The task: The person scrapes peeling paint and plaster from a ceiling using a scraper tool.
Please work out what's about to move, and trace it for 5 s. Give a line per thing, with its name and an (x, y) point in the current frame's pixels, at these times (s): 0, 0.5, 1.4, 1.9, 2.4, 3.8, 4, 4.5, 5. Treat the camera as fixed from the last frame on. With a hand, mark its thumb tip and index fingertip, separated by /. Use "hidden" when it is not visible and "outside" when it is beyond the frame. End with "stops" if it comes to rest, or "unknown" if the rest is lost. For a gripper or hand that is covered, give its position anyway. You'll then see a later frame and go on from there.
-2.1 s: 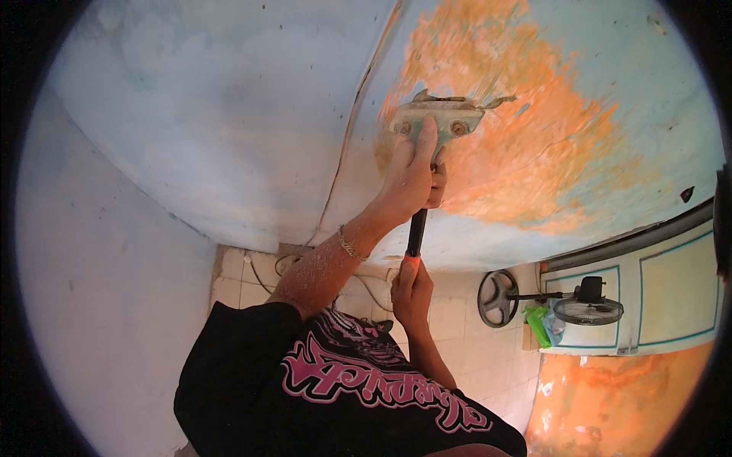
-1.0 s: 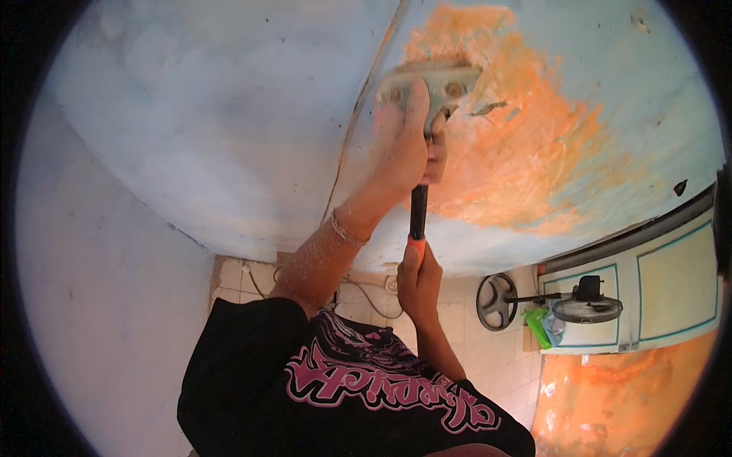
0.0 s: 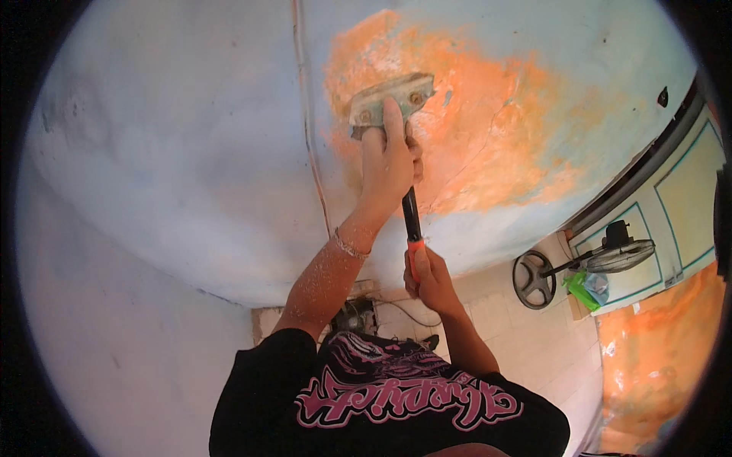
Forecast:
metal scraper with black and orange handle: (407, 191) (422, 141) (445, 236) (493, 209) (491, 238) (481, 188) (480, 177) (486, 187) (488, 180)
left hand: (388, 93)/(409, 133) (401, 41)/(419, 86) (448, 187)/(450, 208) (504, 154)/(504, 175) (496, 199)/(498, 213) (460, 97)/(473, 129) (457, 80)/(471, 116) (465, 98)/(480, 130) (476, 87)/(488, 116)
right hand: (421, 245)/(411, 267) (441, 213)/(429, 250) (449, 267)/(441, 285) (490, 247)/(479, 254) (494, 278)/(490, 272) (503, 262)/(495, 247) (501, 258)/(494, 241) (511, 264)/(500, 249) (508, 264)/(501, 248)

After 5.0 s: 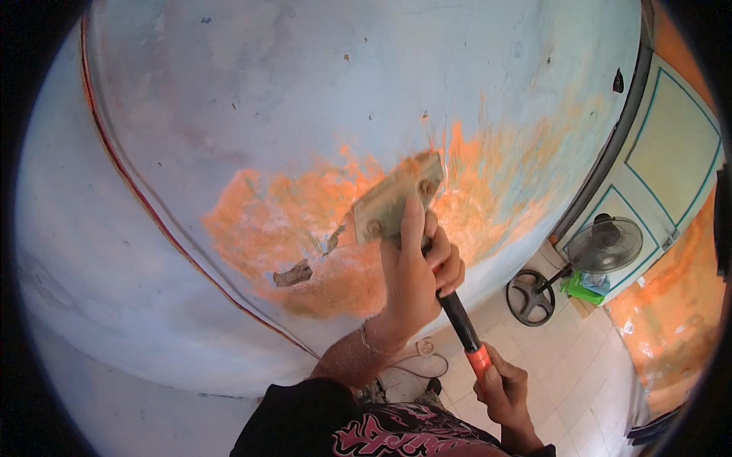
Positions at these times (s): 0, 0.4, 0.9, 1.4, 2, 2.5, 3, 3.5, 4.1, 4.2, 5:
metal scraper with black and orange handle: (446, 297) (443, 286) (439, 286) (432, 285) (439, 283) (439, 277) (450, 274) (457, 273) (466, 282) (470, 282) (459, 261)
left hand: (407, 193)/(430, 229) (404, 190)/(426, 226) (404, 188)/(423, 226) (395, 185)/(414, 227) (397, 178)/(418, 221) (390, 167)/(408, 218) (412, 165)/(430, 214) (416, 171)/(432, 217) (425, 187)/(443, 230) (425, 186)/(445, 227) (404, 152)/(430, 201)
right hand: (487, 367)/(479, 343) (486, 358)/(477, 334) (482, 361)/(472, 336) (477, 362)/(469, 337) (485, 356)/(476, 331) (485, 351)/(474, 326) (498, 353)/(482, 326) (503, 345)/(486, 326) (515, 342)/(497, 327) (520, 341)/(501, 328) (513, 333)/(495, 313)

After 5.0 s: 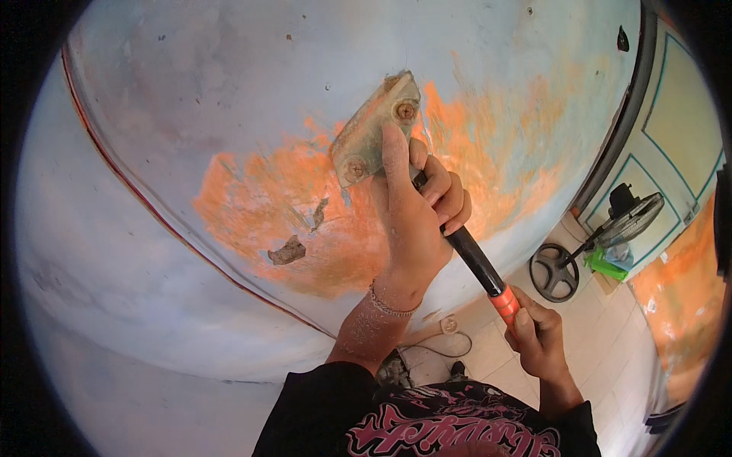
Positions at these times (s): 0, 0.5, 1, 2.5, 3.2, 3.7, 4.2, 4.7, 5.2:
metal scraper with black and orange handle: (454, 233) (455, 257) (457, 262) (446, 276) (439, 274) (453, 266) (440, 249) (435, 265) (437, 278)
left hand: (383, 126)/(416, 172) (393, 151)/(417, 200) (395, 163)/(422, 200) (384, 179)/(412, 216) (378, 177)/(401, 223) (389, 164)/(414, 214) (362, 143)/(396, 190) (371, 171)/(402, 202) (382, 185)/(412, 212)
right hand: (518, 310)/(501, 288) (515, 327)/(498, 308) (514, 331)/(498, 313) (502, 335)/(490, 320) (501, 337)/(484, 325) (512, 331)/(493, 323) (510, 322)/(488, 311) (496, 334)/(482, 321) (475, 355)/(482, 321)

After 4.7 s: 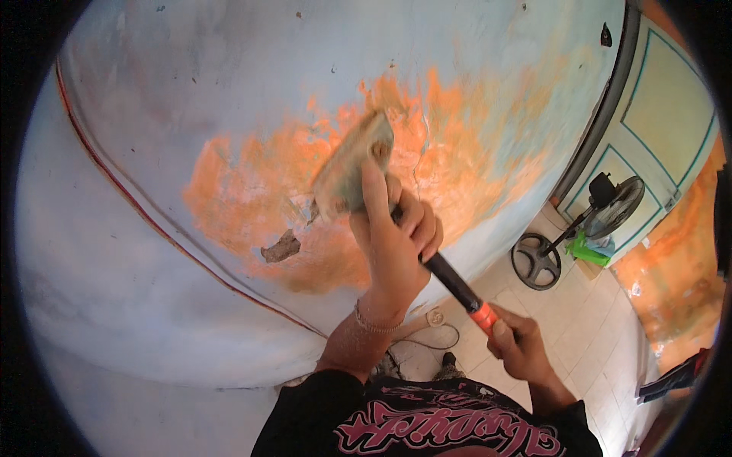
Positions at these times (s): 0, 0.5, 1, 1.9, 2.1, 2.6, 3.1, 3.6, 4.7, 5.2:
metal scraper with black and orange handle: (431, 259) (433, 272) (419, 261) (424, 271) (417, 256) (423, 257) (408, 239) (413, 253) (400, 246) (388, 242)
left hand: (365, 166)/(398, 197) (376, 180)/(406, 206) (349, 152)/(381, 184) (383, 177)/(379, 222) (376, 151)/(368, 199) (386, 158)/(376, 205) (363, 142)/(357, 190) (372, 157)/(364, 199) (342, 149)/(356, 190) (338, 138)/(342, 190)
right hand: (493, 324)/(478, 312) (472, 346)/(477, 312) (466, 336)/(470, 297) (475, 346)/(476, 312) (464, 337)/(469, 297) (473, 331)/(476, 295) (463, 319)/(465, 283) (465, 329)/(468, 294) (451, 315)/(447, 286) (449, 318)/(440, 293)

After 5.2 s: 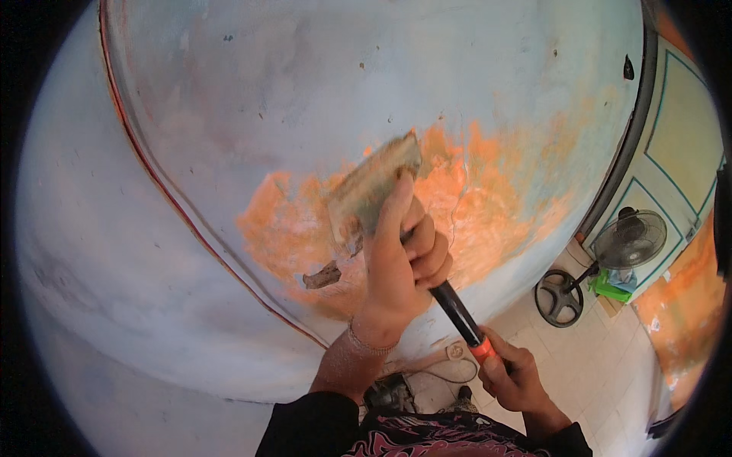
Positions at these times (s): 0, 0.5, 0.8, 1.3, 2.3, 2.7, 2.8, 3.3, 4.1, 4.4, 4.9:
metal scraper with black and orange handle: (438, 289) (440, 312) (442, 323) (458, 322) (470, 285) (476, 280) (478, 279) (484, 269) (492, 276) (493, 275) (499, 255)
left hand: (401, 182)/(400, 237) (426, 233)/(418, 272) (446, 270)/(439, 294) (451, 265)/(454, 293) (458, 214)/(464, 246) (462, 200)/(471, 237) (462, 193)/(471, 232) (470, 183)/(479, 218) (472, 186)/(480, 230) (474, 184)/(484, 224) (482, 162)/(489, 210)
right hand: (486, 363)/(478, 337) (463, 368)/(458, 348) (455, 369)/(446, 369) (466, 354)/(462, 363) (488, 327)/(484, 335) (499, 340)/(496, 314) (502, 338)/(497, 313) (514, 333)/(505, 307) (522, 329)/(514, 304) (524, 329)/(515, 302) (532, 317)/(518, 295)

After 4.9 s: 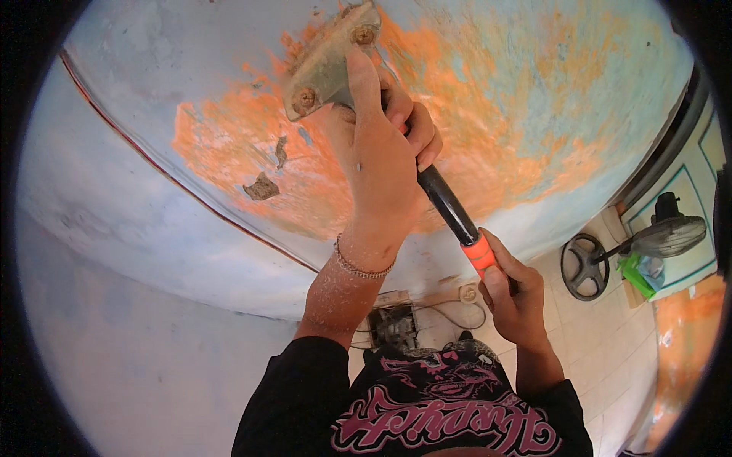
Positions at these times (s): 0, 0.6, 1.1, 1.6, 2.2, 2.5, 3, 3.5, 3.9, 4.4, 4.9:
metal scraper with black and orange handle: (426, 174) (427, 164) (428, 202) (421, 175) (411, 206) (415, 200) (421, 244) (412, 266) (384, 241) (373, 258) (419, 272)
left hand: (355, 54)/(384, 111) (350, 44)/(384, 97) (372, 89)/(393, 139) (355, 66)/(383, 111) (351, 99)/(376, 145) (356, 92)/(382, 137) (395, 172)/(406, 198) (397, 218)/(405, 243) (348, 209)/(365, 231) (332, 231)/(353, 244) (397, 242)/(400, 257)
right hand: (489, 270)/(482, 237) (490, 265)/(484, 233) (474, 277)/(471, 247) (476, 259)/(469, 227) (461, 270)/(458, 242) (461, 272)/(455, 246) (449, 298)/(452, 277) (427, 304)/(424, 307) (410, 284)/(416, 291) (403, 290)/(413, 297) (459, 309)/(467, 309)

